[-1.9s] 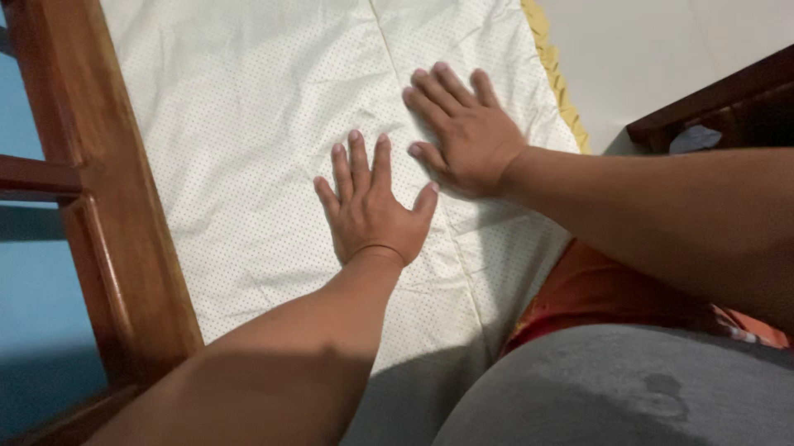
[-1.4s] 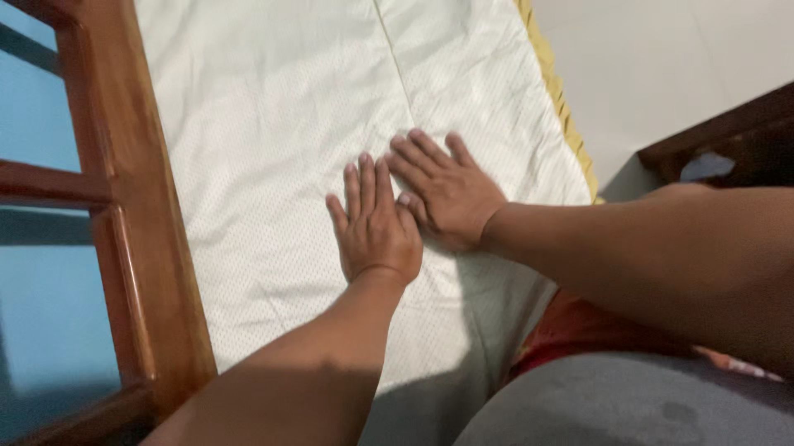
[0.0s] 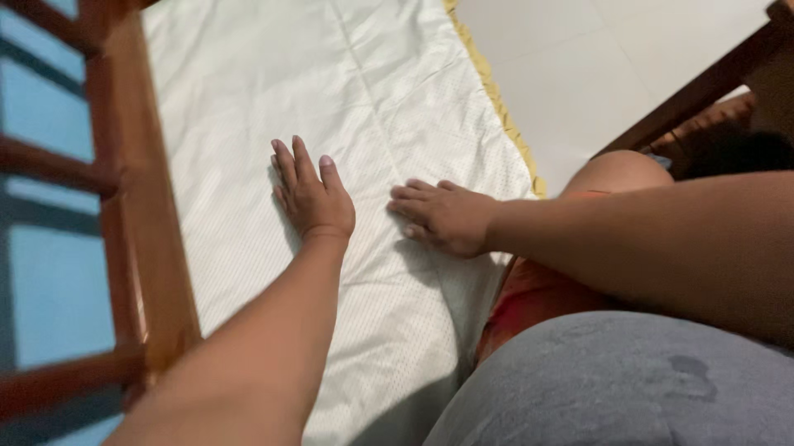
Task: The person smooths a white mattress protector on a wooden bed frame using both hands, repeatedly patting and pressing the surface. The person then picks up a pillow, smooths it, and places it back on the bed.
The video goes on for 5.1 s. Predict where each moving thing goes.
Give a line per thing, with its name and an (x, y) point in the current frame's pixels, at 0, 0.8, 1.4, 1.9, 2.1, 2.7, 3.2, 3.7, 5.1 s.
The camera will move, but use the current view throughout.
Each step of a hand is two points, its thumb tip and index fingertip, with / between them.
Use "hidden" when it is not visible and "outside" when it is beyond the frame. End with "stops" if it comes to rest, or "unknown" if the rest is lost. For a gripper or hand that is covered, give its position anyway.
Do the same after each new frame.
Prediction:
white mattress protector with yellow ruffle: (335, 186) (365, 111) (373, 100) (365, 125) (363, 111) (364, 116) (366, 136) (385, 131) (367, 144)
left hand: (326, 157)/(293, 135) (426, 172)/(359, 149) (450, 174)/(380, 148) (424, 134)/(387, 101) (444, 146)/(396, 100) (458, 157)/(407, 120) (459, 159)/(405, 117) (426, 150)/(408, 110) (402, 148)/(359, 104)
right hand: (403, 234)/(387, 199) (455, 93)/(443, 45) (435, 128)/(416, 81) (427, 134)/(413, 94) (413, 130)/(392, 85) (429, 107)/(410, 67) (422, 83)/(415, 33) (422, 124)/(412, 76) (399, 139)/(391, 100)

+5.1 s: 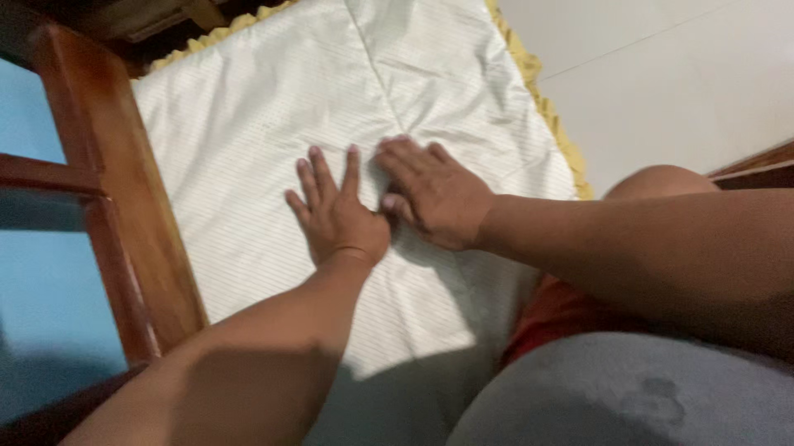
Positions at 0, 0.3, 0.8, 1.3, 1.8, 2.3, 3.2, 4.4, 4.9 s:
white mattress protector with yellow ruffle: (354, 198) (374, 198) (376, 197) (363, 198) (362, 190) (361, 179) (377, 199) (371, 183) (373, 187)
left hand: (392, 200)/(349, 150) (424, 208)/(366, 156) (426, 205)/(369, 152) (423, 206)/(367, 154) (424, 201)/(367, 152) (421, 190)/(363, 144) (269, 233)/(207, 240) (426, 227)/(359, 167) (410, 217)/(360, 171)
right hand: (384, 203)/(380, 153) (394, 183)/(384, 134) (391, 165)/(383, 115) (402, 167)/(392, 115) (410, 121)/(410, 68) (396, 155)/(394, 100) (456, 265)/(423, 213) (380, 193)/(363, 135) (396, 182)/(382, 120)

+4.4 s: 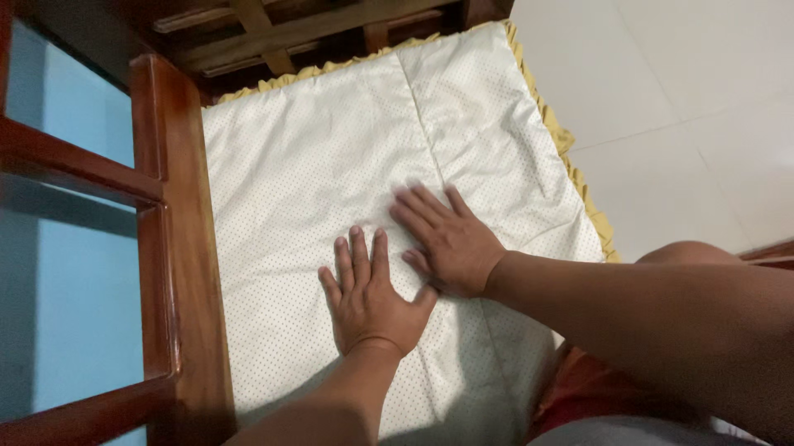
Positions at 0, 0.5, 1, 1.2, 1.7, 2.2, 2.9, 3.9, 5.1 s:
white mattress protector with yellow ruffle: (391, 242) (392, 245) (393, 240) (397, 247) (394, 252) (397, 250) (391, 253) (428, 254) (399, 271)
left hand: (442, 286)/(379, 225) (426, 275)/(380, 228) (420, 267)/(380, 225) (421, 276)/(381, 233) (434, 286)/(379, 239) (433, 285)/(380, 238) (426, 263)/(379, 232) (473, 193)/(438, 154) (424, 202)/(386, 164)
right hand: (399, 252)/(386, 197) (415, 242)/(404, 184) (418, 264)/(405, 204) (424, 262)/(412, 203) (417, 248)/(402, 196) (455, 181)/(459, 129) (471, 176)/(479, 122) (483, 179)/(488, 126) (461, 180)/(467, 132)

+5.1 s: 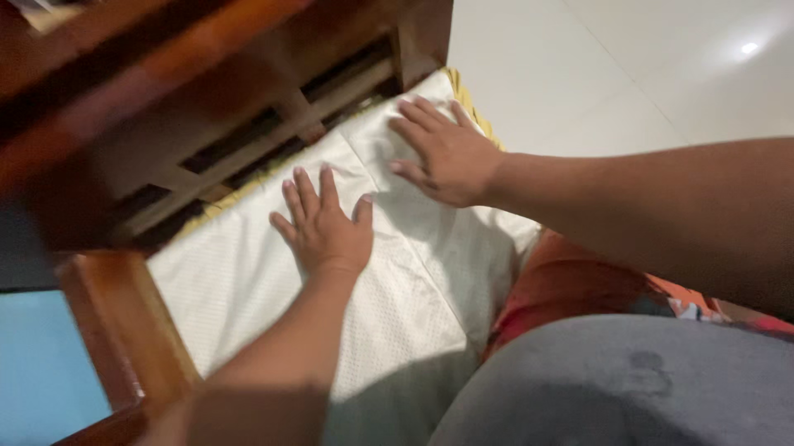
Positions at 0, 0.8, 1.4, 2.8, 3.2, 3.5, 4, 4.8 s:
white mattress protector with yellow ruffle: (354, 273) (336, 263) (357, 258) (338, 265) (338, 252) (340, 249) (346, 254) (332, 238)
left hand: (367, 198)/(323, 167) (390, 206)/(337, 161) (354, 186)/(330, 154) (405, 203)/(347, 171) (412, 202)/(346, 162) (412, 200)/(347, 159) (399, 196)/(353, 158) (407, 244)/(348, 219)
right hand: (395, 168)/(394, 120) (376, 168)/(366, 111) (371, 210)/(354, 163) (376, 176)/(365, 128) (378, 165)/(368, 115) (383, 164)/(374, 109) (385, 199)/(379, 145) (417, 213)/(412, 170)

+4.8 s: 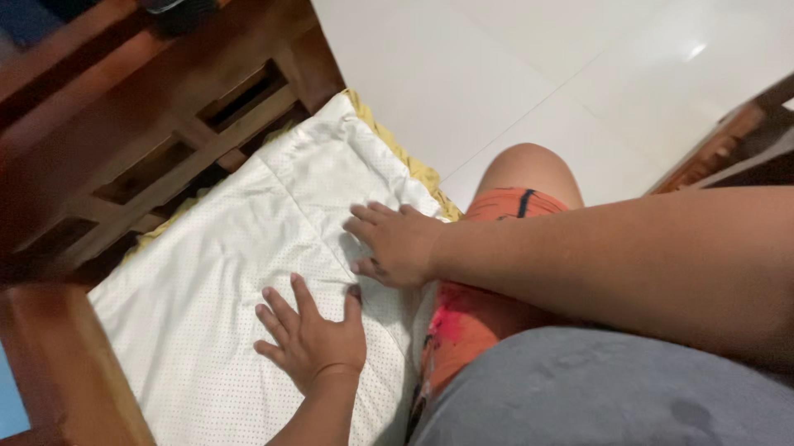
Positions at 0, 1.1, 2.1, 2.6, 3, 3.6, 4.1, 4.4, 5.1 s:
white mattress protector with yellow ruffle: (273, 304) (309, 308) (276, 300) (280, 298) (274, 300) (277, 298) (286, 303) (285, 309) (277, 306)
left hand: (353, 296)/(291, 279) (347, 286)/(275, 271) (346, 277)/(286, 256) (352, 277)/(285, 262) (353, 278)/(282, 263) (352, 274)/(283, 258) (358, 279)/(288, 259) (356, 279)/(288, 257) (338, 272)/(288, 258)
right hand: (353, 270)/(347, 225) (346, 271)/(327, 225) (336, 274)/(319, 223) (338, 257)/(317, 213) (344, 241)/(329, 196) (336, 272)/(317, 232) (334, 255)/(313, 213) (341, 264)/(321, 223) (363, 257)/(351, 209)

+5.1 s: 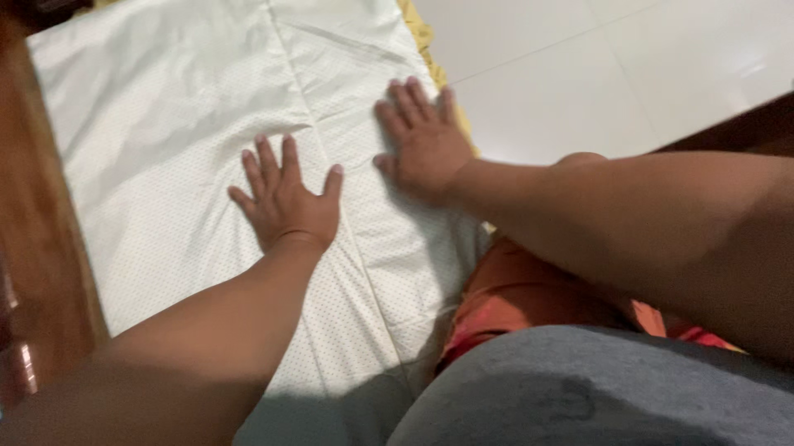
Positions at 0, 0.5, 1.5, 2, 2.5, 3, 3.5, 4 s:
white mattress protector with yellow ruffle: (261, 186) (267, 181) (278, 186) (284, 186) (282, 174) (277, 178) (296, 173) (310, 276)
left hand: (338, 170)/(285, 138) (327, 161)/(289, 129) (336, 140)/(301, 110) (156, 177)/(110, 192) (347, 156)/(278, 114) (335, 159)/(269, 130) (383, 177)/(333, 147) (425, 204)/(375, 164)
right hand: (371, 161)/(372, 102) (358, 225)/(343, 168) (366, 221)/(351, 168) (370, 214)/(355, 162) (343, 178)/(329, 123) (369, 133)/(372, 86) (422, 116)/(419, 72) (403, 168)/(390, 119)

